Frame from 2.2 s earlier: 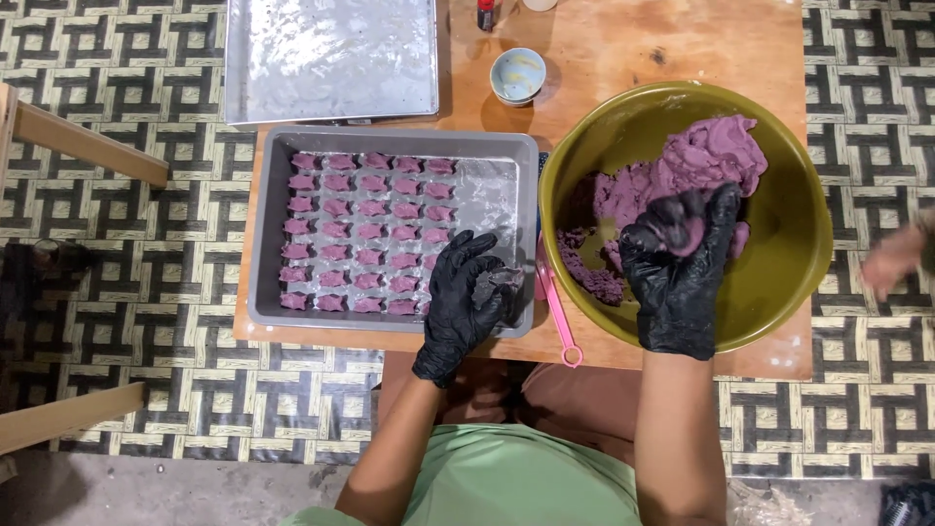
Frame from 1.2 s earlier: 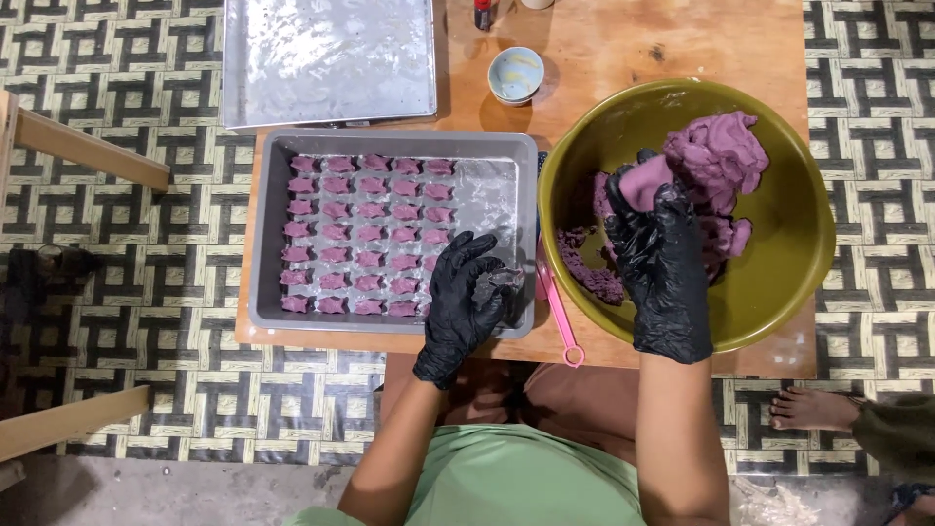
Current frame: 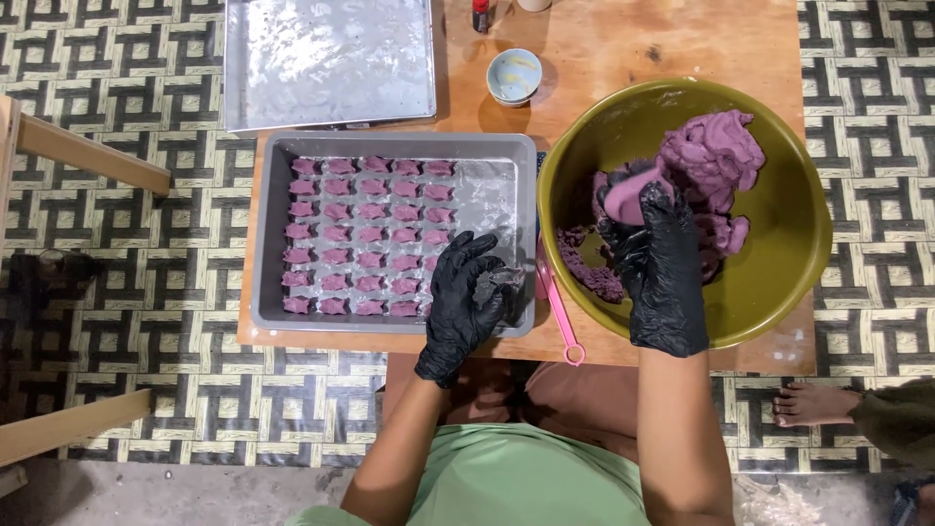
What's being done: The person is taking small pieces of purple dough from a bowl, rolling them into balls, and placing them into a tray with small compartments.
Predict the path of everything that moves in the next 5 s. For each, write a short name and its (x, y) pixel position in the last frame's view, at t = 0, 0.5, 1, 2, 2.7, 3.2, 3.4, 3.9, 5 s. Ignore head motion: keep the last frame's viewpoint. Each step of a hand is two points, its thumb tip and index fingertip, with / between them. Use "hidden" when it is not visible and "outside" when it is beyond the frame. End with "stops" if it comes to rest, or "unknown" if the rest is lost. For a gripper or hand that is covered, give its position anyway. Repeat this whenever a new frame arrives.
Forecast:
small metal cookie cutter: (507, 278) (561, 237) (612, 208) (608, 194) (609, 185) (611, 177) (612, 173) (613, 167) (616, 162)
palm-sized lump of purple dough: (634, 196) (613, 199) (631, 185) (614, 181) (612, 178) (617, 173) (617, 171) (620, 166) (623, 163)
left hand: (506, 289)/(502, 263) (555, 255)/(540, 218) (614, 222)/(600, 185) (622, 205)/(600, 162) (619, 198)/(586, 163) (621, 193)/(585, 159) (622, 191)/(593, 158) (628, 179)/(591, 143) (634, 177)/(597, 144)
right hand: (650, 188)/(660, 175) (644, 193)/(642, 179) (658, 176)/(636, 172) (637, 171)/(622, 166) (633, 163)/(622, 157) (628, 169)/(620, 161) (626, 170)/(620, 162) (624, 174)/(621, 164) (615, 175)/(619, 160)

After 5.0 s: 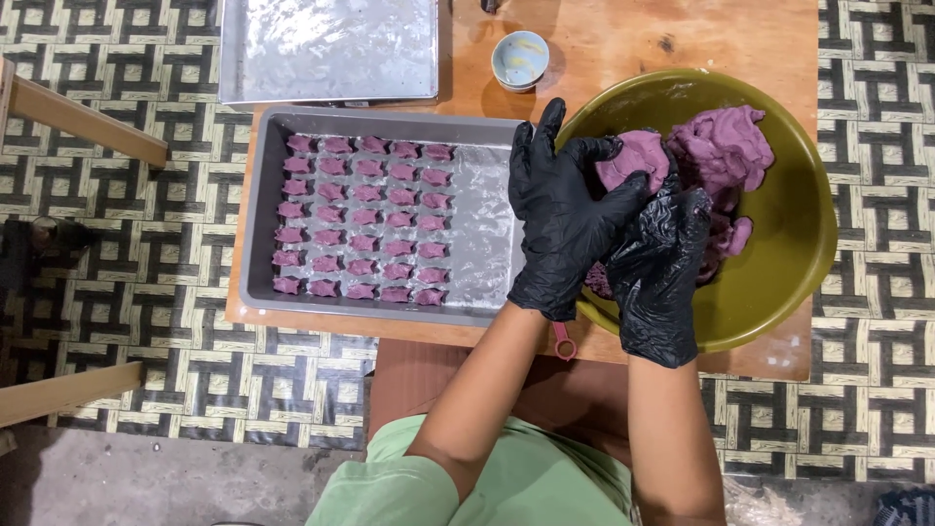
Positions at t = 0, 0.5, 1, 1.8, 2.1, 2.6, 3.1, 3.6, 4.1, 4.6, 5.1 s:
small metal cookie cutter: (628, 159) (626, 159) (624, 174) (618, 184) (617, 181) (616, 189) (619, 201) (620, 211) (607, 209) (606, 207) (614, 208)
palm-sized lump of purple dough: (634, 161) (632, 159) (639, 170) (628, 182) (623, 178) (624, 185) (627, 196) (629, 204) (613, 203) (613, 206) (621, 205)
left hand: (646, 177)/(610, 140) (643, 173)/(608, 138) (614, 187)/(611, 145) (604, 192)/(605, 164) (607, 192)/(605, 157) (608, 199)/(605, 166) (611, 209)/(606, 172) (604, 216)/(610, 182) (596, 224)/(603, 180) (591, 221)/(589, 187) (615, 221)/(601, 193)
right hand: (626, 173)/(631, 157) (618, 164)/(627, 146) (618, 173)/(631, 149) (616, 188)/(638, 157) (618, 197)/(634, 167) (665, 185)/(618, 166) (683, 191)/(652, 170) (663, 196)/(632, 170) (586, 213)/(599, 172) (584, 207)/(579, 175) (602, 215)/(613, 176)

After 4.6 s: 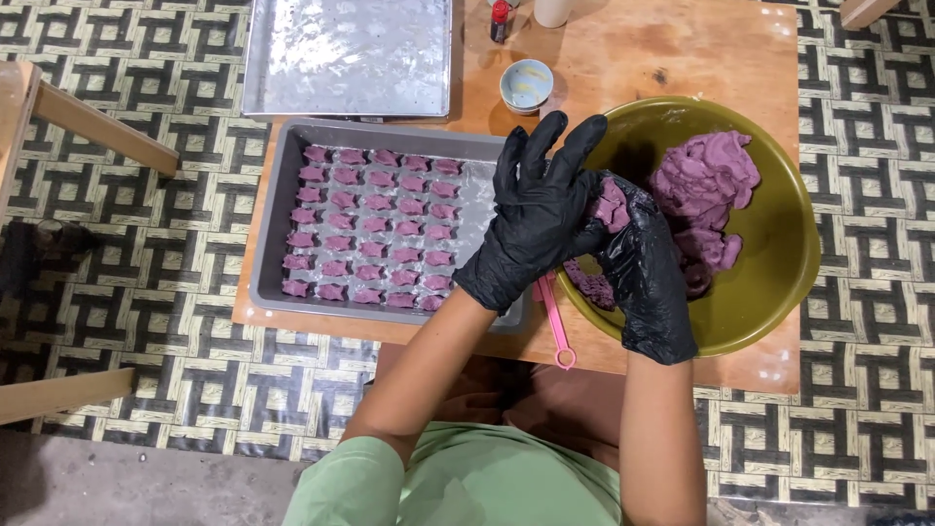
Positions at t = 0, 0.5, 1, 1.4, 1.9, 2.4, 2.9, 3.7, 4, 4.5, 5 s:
small metal cookie cutter: (605, 209) (613, 209) (604, 191) (575, 218) (604, 230) (584, 223) (608, 227) (624, 226) (625, 227) (645, 216) (644, 216)
palm-sized lump of purple dough: (612, 206) (619, 209) (615, 215) (774, 202) hidden hidden hidden hidden hidden hidden hidden
small fish-shaped purple dough piece: hidden (613, 209) (601, 192) (574, 217) (604, 230) (584, 221) (609, 226) (624, 225) (625, 226) (647, 215) (644, 215)
left hand: (591, 222)/(590, 190) (614, 221)/(601, 195) (614, 209)/(597, 172) (588, 237)/(563, 204) (613, 229)/(608, 184) (572, 239)/(567, 189) (591, 232)/(588, 191) (604, 230)/(604, 200) (609, 230)/(611, 205) (613, 220)/(615, 174) (617, 216)/(624, 187)
right hand: (586, 207)/(581, 177) (601, 218)/(612, 182) (636, 208)/(618, 182) (781, 213)/(796, 187) (619, 253)/(623, 208) (583, 237)/(611, 206) (610, 229)/(629, 217) (621, 226)/(646, 220) (626, 227)/(644, 218) (648, 221)/(669, 207) (642, 219)/(668, 209)

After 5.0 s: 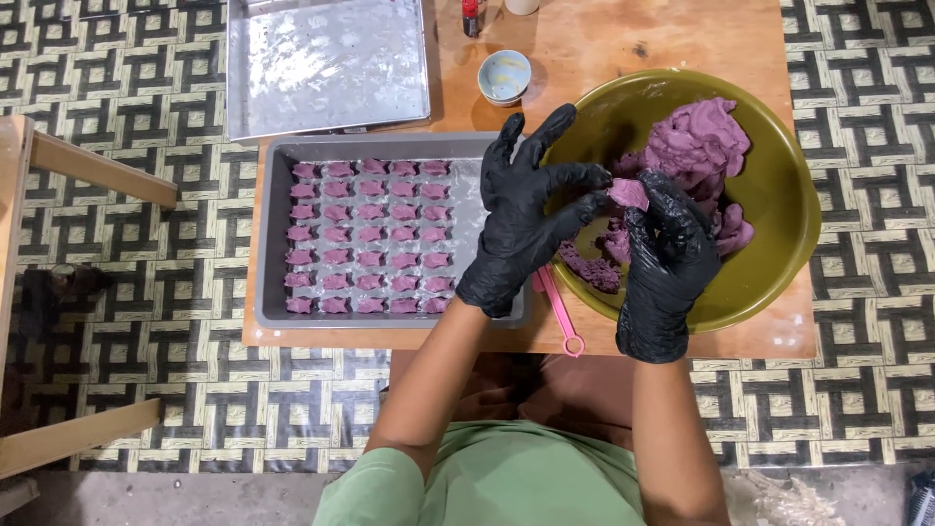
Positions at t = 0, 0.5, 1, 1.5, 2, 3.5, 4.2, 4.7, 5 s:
small metal cookie cutter: (628, 194) (631, 194) (616, 197) (433, 189) (443, 160) (449, 161) stops
small fish-shaped purple dough piece: (628, 193) (633, 193) (618, 196) (439, 191) (448, 162) (454, 163) stops
left hand: (601, 197)/(604, 167) (605, 203)/(608, 174) (541, 210)/(541, 179) (426, 200)/(418, 171) (442, 175)/(429, 146) (444, 157)/(423, 119) (439, 148)/(411, 104) (444, 155)/(416, 110) (449, 164)/(427, 122)
right hand: (627, 197)/(651, 184) (633, 193)/(661, 182) (612, 207)/(640, 192) (433, 204)/(443, 179) (444, 162)/(450, 144) (452, 164)/(454, 147) (459, 162)/(460, 147) stops

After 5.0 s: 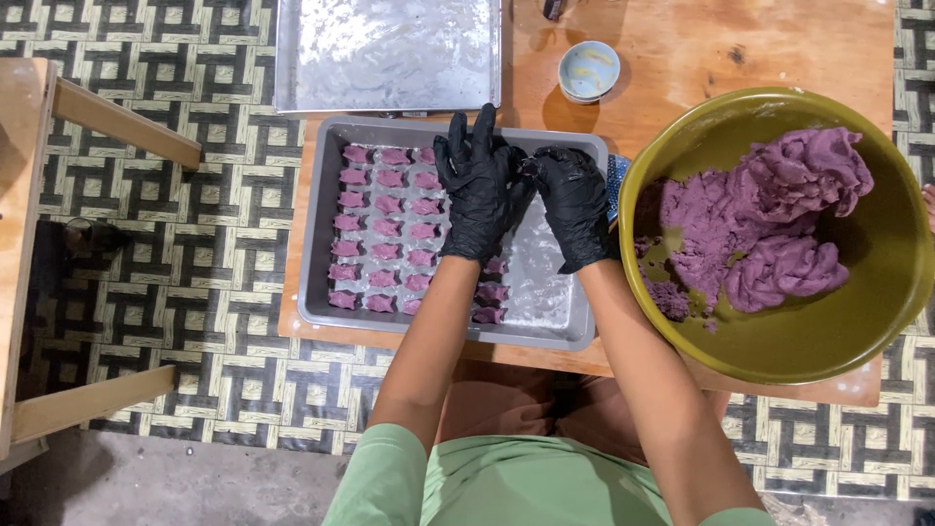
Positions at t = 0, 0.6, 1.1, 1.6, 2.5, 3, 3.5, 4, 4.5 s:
small metal cookie cutter: (527, 169) (527, 168) (533, 168) (428, 170) (414, 256) (414, 257) (424, 260) (429, 262) (433, 257)
left hand: (529, 171)/(512, 122) (527, 165)/(511, 129) (536, 153)/(508, 101) (456, 178)/(425, 159) (434, 255)/(406, 239) (430, 259)/(405, 245) (432, 263)/(409, 253) (447, 260)/(417, 255) (446, 259)/(420, 251)
right hand: (533, 168)/(533, 152) (533, 167)/(529, 160) (533, 162)/(541, 141) (548, 253)/(554, 218) (516, 210)/(536, 156) (507, 316)/(508, 255) (841, 305)/(851, 280) (792, 305)/(810, 273) (753, 312)/(773, 276)

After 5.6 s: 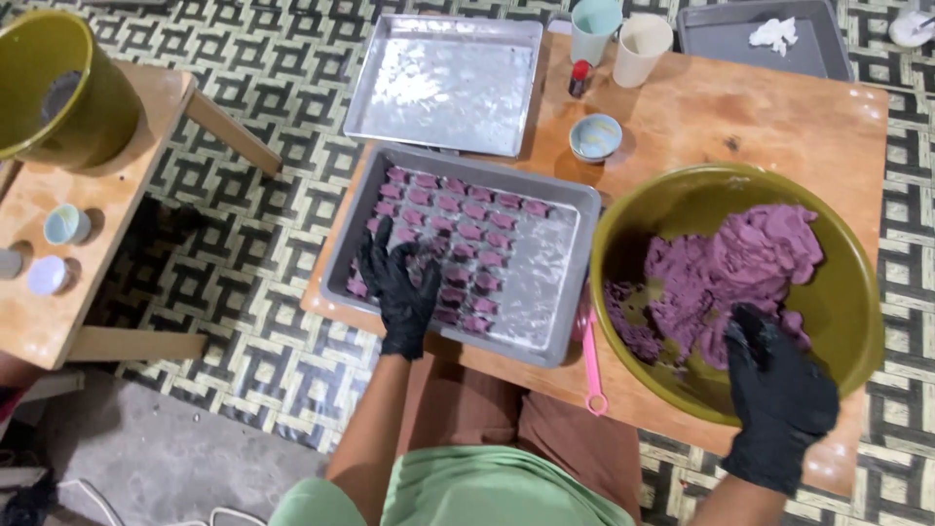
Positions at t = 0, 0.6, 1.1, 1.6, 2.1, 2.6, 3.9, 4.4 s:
left hand: (432, 258)/(417, 247) (427, 254)/(414, 233) (439, 256)/(428, 243) (462, 255)/(438, 237) (456, 253)/(435, 234) (459, 252)/(437, 233) stops
right hand: (729, 334)/(752, 309) (742, 328)/(764, 309) (721, 310)/(728, 277) (646, 327)/(644, 303) (675, 275)/(681, 250) (666, 284)/(672, 257) (643, 284)/(646, 269) (629, 303)/(630, 277)

